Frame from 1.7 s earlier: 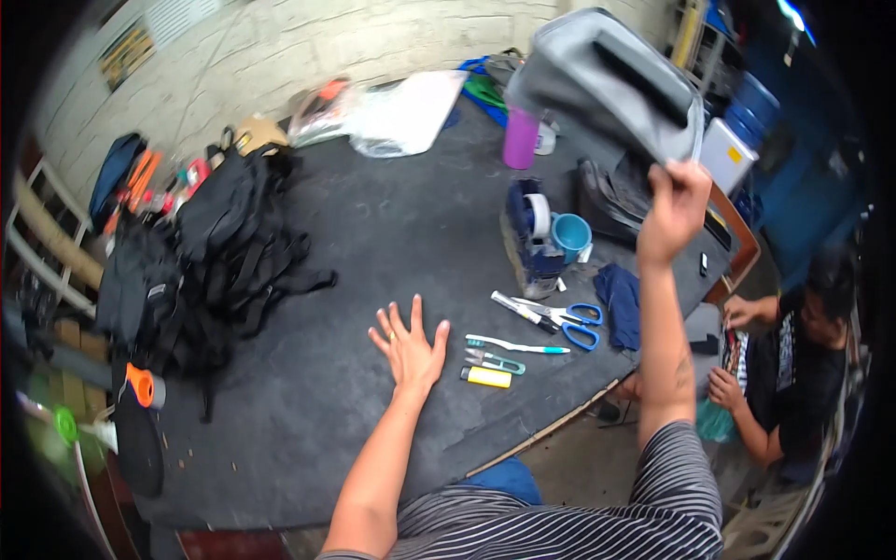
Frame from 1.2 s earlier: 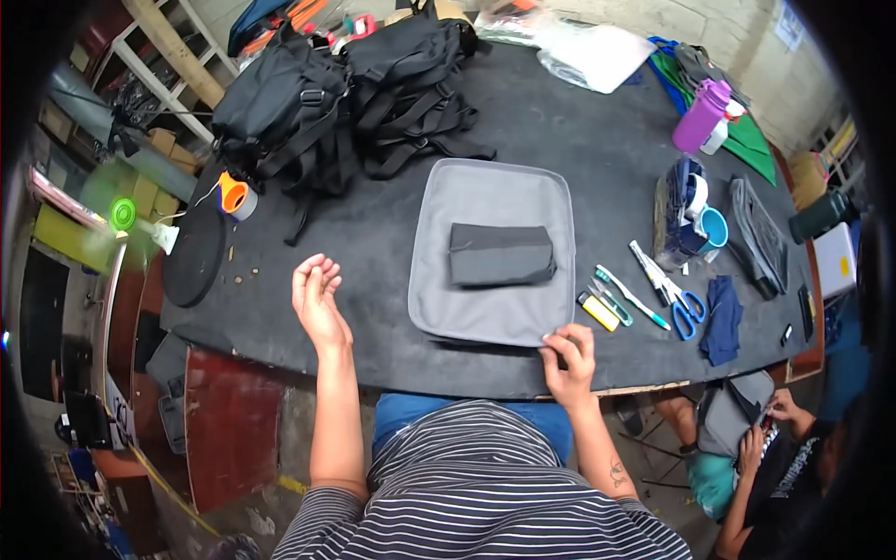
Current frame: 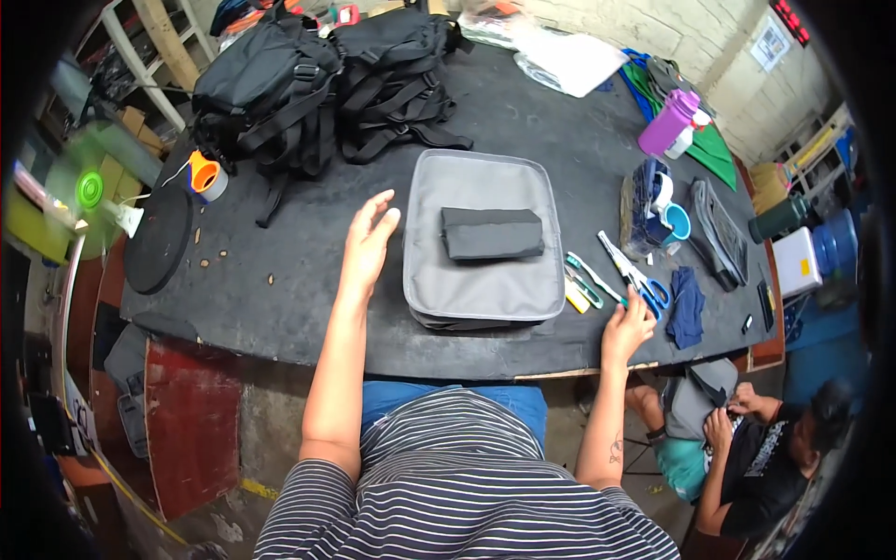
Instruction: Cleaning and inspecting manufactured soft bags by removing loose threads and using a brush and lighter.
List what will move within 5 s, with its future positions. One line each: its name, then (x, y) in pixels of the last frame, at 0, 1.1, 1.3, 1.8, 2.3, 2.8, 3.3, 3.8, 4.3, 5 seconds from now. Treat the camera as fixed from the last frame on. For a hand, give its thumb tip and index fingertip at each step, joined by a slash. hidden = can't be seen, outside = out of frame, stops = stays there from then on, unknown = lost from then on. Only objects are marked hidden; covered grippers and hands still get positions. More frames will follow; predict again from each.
gray soft bag with clear front: (483, 238) (510, 236) (515, 239) (520, 242) (510, 235) (503, 239) (507, 239) (501, 237) stops
white and teal toothbrush: (599, 281) (486, 275) (494, 282) (501, 296) (484, 262) (478, 277) (465, 263) (464, 270) (457, 252) (534, 300)
left hand: (402, 213)/(395, 192) (457, 244)/(447, 251) (459, 245)/(453, 253) (470, 248)/(458, 263) (452, 242)/(450, 251) (447, 243)/(446, 253) (445, 243)/(446, 250) (442, 243)/(443, 253) (437, 242)/(440, 251) (510, 268)/(513, 249)
right hand: (618, 310)/(627, 290) (506, 329)/(501, 294) (514, 332)/(510, 298) (520, 344)/(516, 310) (494, 305)/(492, 279) (503, 304)/(499, 288) (482, 291)/(482, 282) (482, 298)/(483, 288) (490, 280)/(484, 262) (570, 327)/(550, 322)

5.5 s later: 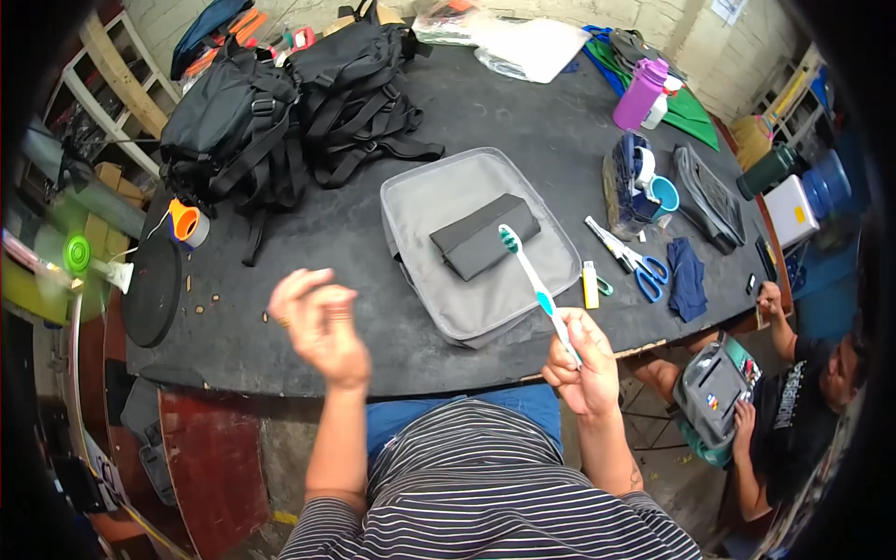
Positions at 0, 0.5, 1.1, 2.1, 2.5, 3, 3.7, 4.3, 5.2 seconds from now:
gray soft bag with clear front: (480, 244) (480, 244) (478, 238) (483, 236) (414, 273) (386, 277) (386, 277) (433, 281) (405, 278)
white and teal toothbrush: (540, 291) (558, 263) (451, 280) (436, 275) (592, 241) (611, 267) (618, 271) stops
left hand: (336, 291)/(342, 300) (230, 350)/(209, 352) (430, 257)/(428, 262) (428, 259)/(425, 257) (335, 264)/(337, 264) (399, 290)/(393, 262) (337, 243)/(356, 224) (389, 267)/(371, 213) (337, 244)/(329, 211)
right hand: (579, 318)/(555, 315) (581, 312)/(581, 286) (493, 316)/(485, 303) (461, 299)/(459, 287) (598, 282)/(600, 261) (610, 301)/(620, 284) (501, 313)/(507, 273) (479, 299)/(493, 263) (510, 282)/(516, 259)

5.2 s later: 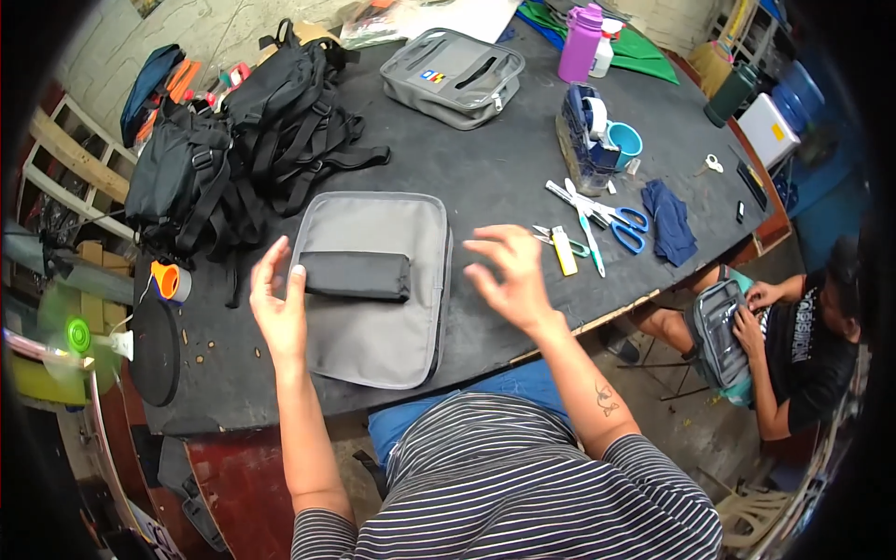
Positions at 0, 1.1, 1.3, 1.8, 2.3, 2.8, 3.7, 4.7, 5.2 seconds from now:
green thread snips: (561, 241) (602, 238) (557, 257) (435, 322) (435, 322) (436, 323) (495, 285) (451, 262) (443, 255)
left hand: (299, 271)/(284, 241) (432, 331)/(434, 315) (433, 326)/(437, 309) (433, 326)/(430, 318) (431, 326)/(428, 317) (434, 331)/(429, 326) (265, 371)/(272, 378) (437, 259)/(434, 260) (435, 262)/(431, 261)
right hand: (478, 268)/(477, 244) (617, 245)/(617, 235) (575, 261)/(574, 241) (475, 320)/(471, 303) (469, 319)/(467, 308) (473, 322)/(471, 309) (509, 289)/(513, 271) (482, 259)/(481, 243) (475, 250)/(476, 242)

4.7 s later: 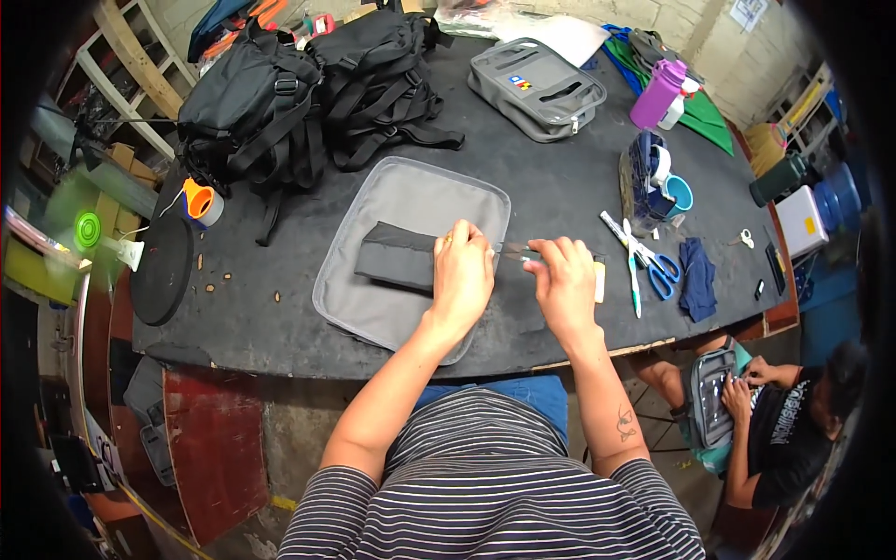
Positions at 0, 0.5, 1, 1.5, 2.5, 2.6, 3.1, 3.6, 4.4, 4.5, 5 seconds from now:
gray soft bag with clear front: (412, 258) (413, 257) (412, 258) (410, 257) (424, 258) (432, 239) (455, 253) (455, 255) (439, 255) stops
green thread snips: (524, 253) (519, 247) (516, 261) (548, 241) (544, 262) (549, 248) (557, 267) (563, 283) (556, 291) (551, 294) (536, 295)
left hand: (490, 252)/(486, 252) (487, 254)/(483, 252) (482, 255)/(481, 248) (486, 241)/(487, 237) (346, 248)/(339, 241) (340, 242)/(336, 230) (387, 264)/(384, 244) (399, 271)/(400, 249) (509, 300)/(516, 281) stops
right hand: (533, 263)/(536, 247) (528, 253)/(532, 245) (527, 266)/(529, 256) (512, 248)/(528, 252) (530, 254)/(510, 257) (536, 239)/(514, 235) (529, 251)/(520, 252) (567, 261)/(539, 274) (556, 300)/(561, 278) (556, 306)/(560, 286) (546, 301)/(547, 290)

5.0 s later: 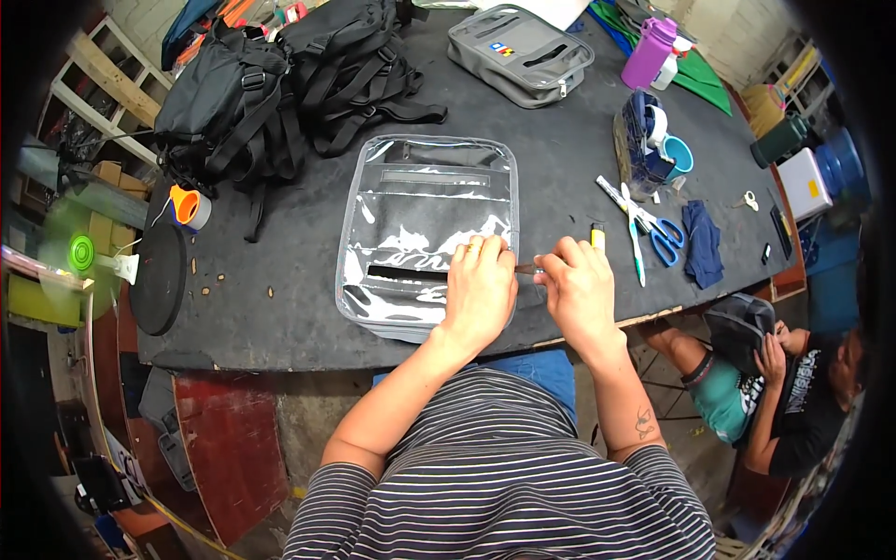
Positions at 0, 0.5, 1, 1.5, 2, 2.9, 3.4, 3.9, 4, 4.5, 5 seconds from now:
gray soft bag with clear front: (428, 235) (428, 258) (427, 263) stops
green thread snips: (532, 269) (572, 246) (559, 251) (542, 245) (557, 241) (540, 247) (540, 268) (549, 265) (549, 264) (553, 259) (536, 251)
left hand: (508, 271)/(509, 262) (500, 320)/(486, 269) (509, 239)/(513, 234) (498, 243)/(508, 230) (500, 229)/(501, 224) (504, 250)/(506, 246) (501, 258)/(504, 252) (505, 253)/(511, 243) (509, 252)/(513, 240) (502, 240)/(505, 234) (505, 248)/(509, 239)
right hand: (543, 274)/(543, 263) (566, 257)/(576, 234) (560, 259)/(565, 242) (551, 252)/(554, 238) (559, 248)/(563, 236) (550, 255)/(553, 241) (548, 276)/(552, 262) (554, 272)/(558, 260) (553, 272)/(558, 258) (555, 266)/(560, 255) (547, 260)/(550, 248)

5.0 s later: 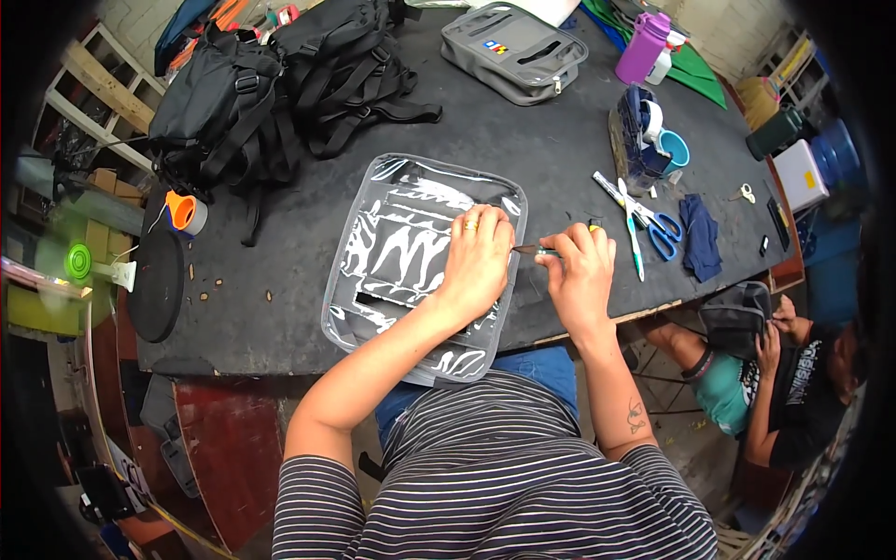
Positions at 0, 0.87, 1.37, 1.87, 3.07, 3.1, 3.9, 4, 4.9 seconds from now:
gray soft bag with clear front: (424, 266) (425, 265) (424, 267) (424, 267) (425, 270) (425, 270) (505, 185) (504, 200) (555, 207)
green thread snips: (535, 249) (534, 254) (533, 255) (534, 257) (601, 252) (604, 252) (593, 198) (587, 190) (643, 199)
left hand: (504, 247)/(508, 237) (505, 250)/(504, 240) (501, 255)/(501, 252) (507, 253)/(505, 245) (254, 314)/(229, 295) (273, 304)/(253, 298) (447, 216)/(435, 226) (457, 226)/(444, 233) (500, 213)/(494, 214)
right hand: (546, 257)/(549, 246) (543, 262)/(546, 248) (546, 262)/(548, 249) (543, 263)/(547, 250) (594, 259)/(588, 260) (596, 258)/(589, 259) (572, 222)/(570, 183) (550, 217)/(562, 177) (608, 219)/(615, 183)

